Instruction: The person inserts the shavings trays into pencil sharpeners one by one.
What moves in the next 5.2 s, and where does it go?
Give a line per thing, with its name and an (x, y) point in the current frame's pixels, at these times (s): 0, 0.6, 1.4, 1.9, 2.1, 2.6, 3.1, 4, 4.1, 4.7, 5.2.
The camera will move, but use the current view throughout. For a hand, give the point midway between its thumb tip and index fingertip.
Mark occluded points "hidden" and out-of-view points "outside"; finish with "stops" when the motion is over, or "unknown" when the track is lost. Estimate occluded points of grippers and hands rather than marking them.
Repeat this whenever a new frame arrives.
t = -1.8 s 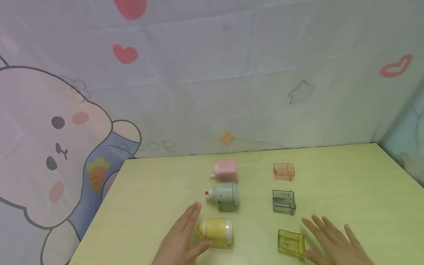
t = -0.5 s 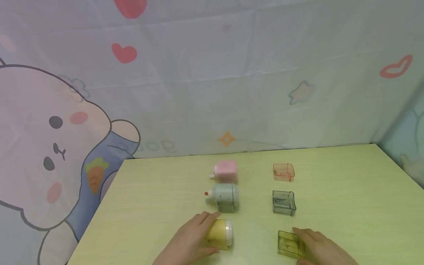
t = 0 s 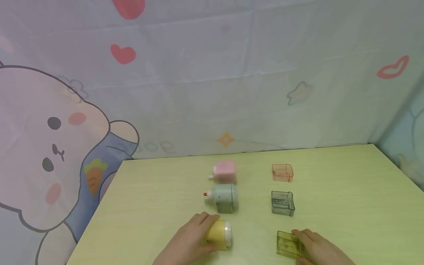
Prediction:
yellow pencil sharpener: (217, 234) (218, 234) (224, 234) (228, 234) (230, 235) (235, 235) (239, 235) (246, 236) stops
clear yellow shavings tray: (290, 245) (289, 244) (284, 243) (279, 243) (277, 242) (273, 243) (270, 242) (267, 242) stops
left hand: (224, 224) (223, 224) (229, 224) (232, 225) (234, 225) (239, 225) (243, 224) (248, 225) stops
right hand: (292, 238) (291, 238) (288, 236) (283, 236) (281, 235) (278, 236) (275, 235) (272, 235) (271, 235) (266, 233) (266, 232)

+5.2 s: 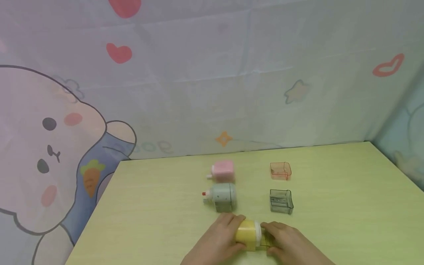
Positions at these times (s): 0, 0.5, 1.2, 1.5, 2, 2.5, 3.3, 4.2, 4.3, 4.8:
left hand: (249, 224) (249, 224) (248, 224) (248, 224) (248, 224) (248, 224) (249, 222) (237, 200) (234, 197) (229, 191)
right hand: (265, 231) (263, 231) (259, 227) (258, 227) (256, 227) (254, 227) (252, 228) (268, 219) (270, 215) (276, 201)

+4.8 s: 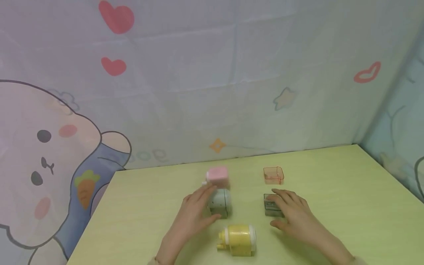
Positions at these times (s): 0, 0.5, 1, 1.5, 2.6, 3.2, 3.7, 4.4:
clear grey shavings tray: (274, 205) (274, 205) (274, 204) (272, 204) (255, 206) (249, 207) (246, 207) (244, 207)
right hand: (270, 204) (275, 197) (276, 197) (275, 199) (260, 200) (254, 201) (250, 201) (246, 201)

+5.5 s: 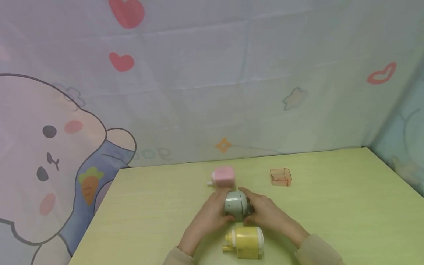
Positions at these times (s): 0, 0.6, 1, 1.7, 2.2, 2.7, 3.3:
left hand: (237, 198) (237, 198) (237, 198) (237, 196) (237, 198) (239, 195) (228, 182)
right hand: (245, 200) (242, 199) (240, 198) (243, 202) (243, 202) (242, 200) (253, 196)

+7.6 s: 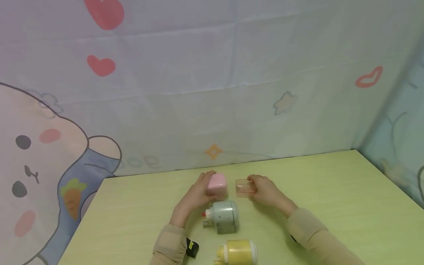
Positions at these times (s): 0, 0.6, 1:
clear pink shavings tray: (245, 188) (235, 189) hidden
right hand: (252, 183) (242, 185) unknown

